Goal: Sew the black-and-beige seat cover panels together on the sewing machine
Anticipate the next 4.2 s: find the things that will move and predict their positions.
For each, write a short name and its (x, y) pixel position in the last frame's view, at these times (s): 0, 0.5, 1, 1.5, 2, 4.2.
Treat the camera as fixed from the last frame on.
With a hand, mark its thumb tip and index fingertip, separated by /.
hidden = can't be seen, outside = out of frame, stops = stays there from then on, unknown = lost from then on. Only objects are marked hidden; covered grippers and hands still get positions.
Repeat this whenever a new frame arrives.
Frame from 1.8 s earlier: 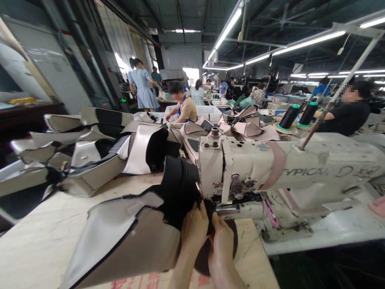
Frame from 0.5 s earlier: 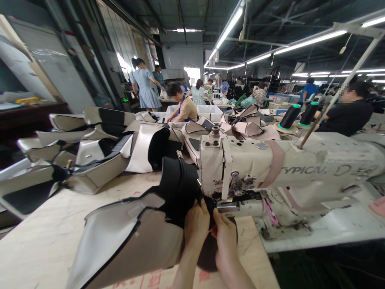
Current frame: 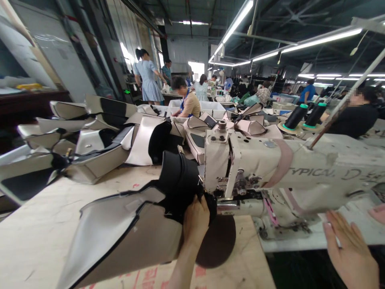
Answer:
black-and-beige leather panel assembly: (143, 222) (144, 225) (144, 220) (144, 211) (151, 199) (78, 258)
left hand: (202, 197)/(202, 200) (201, 198)/(203, 202) (202, 197)/(203, 201) (202, 194)/(203, 199) (203, 193)/(204, 193) (139, 246)/(150, 227)
right hand: (331, 237)/(329, 216) (323, 238)/(327, 221) (338, 227)/(336, 210) (329, 226)/(337, 207) (332, 229)/(340, 209) (209, 231)/(218, 204)

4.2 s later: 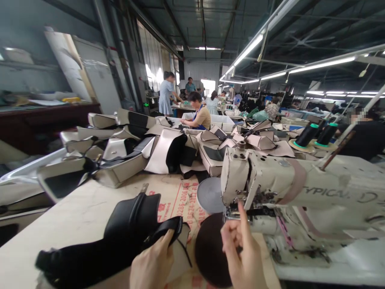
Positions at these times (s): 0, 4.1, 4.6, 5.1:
black-and-beige leather panel assembly: (117, 249) outside outside outside
left hand: (164, 246)/(171, 230) (231, 282)/(239, 279) outside/(235, 281) outside/(228, 281)

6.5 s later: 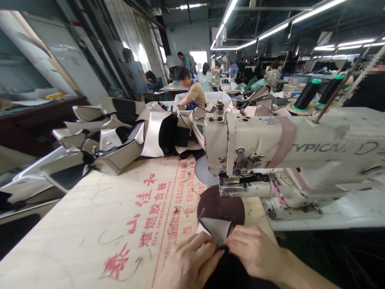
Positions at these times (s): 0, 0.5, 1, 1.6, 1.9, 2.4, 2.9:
black-and-beige leather panel assembly: (223, 263) (217, 270) (215, 272) (223, 262) (222, 262) (224, 267) (222, 261)
left hand: (219, 254)/(216, 260) (217, 238)/(206, 246) (214, 234)/(211, 240) (201, 243)/(220, 236) (209, 228)/(217, 226) (207, 220)/(211, 227) (210, 225)/(217, 216)
right hand: (234, 249)/(227, 253) (227, 245)/(227, 252) (228, 246)/(223, 250) (227, 234)/(220, 233) (225, 228)/(220, 229) (224, 225)/(220, 228) (227, 224)/(223, 227)

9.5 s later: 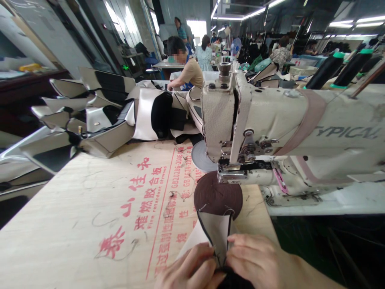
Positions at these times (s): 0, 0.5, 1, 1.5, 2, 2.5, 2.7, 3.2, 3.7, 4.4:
black-and-beige leather panel assembly: (217, 258) (222, 266) (223, 269) (224, 276) (225, 266) (230, 262) (228, 260) (227, 248) (219, 250) (209, 259)
right hand: (240, 270)/(227, 269) (241, 260)/(230, 267) (231, 251)/(221, 248) (230, 241)/(226, 243) (231, 225)/(221, 222) (229, 212)/(225, 213) (228, 213)/(224, 214) (227, 210)/(223, 211) (228, 216)/(222, 218) (224, 217)/(218, 222)

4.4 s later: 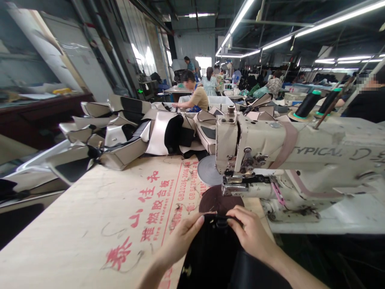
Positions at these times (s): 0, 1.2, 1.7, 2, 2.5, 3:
black-and-beige leather panel assembly: (220, 255) (197, 208) (175, 215) (178, 213) (180, 202) (177, 205)
right hand: (231, 220)/(227, 224) (225, 187)/(221, 193) (227, 190)/(223, 195) unknown

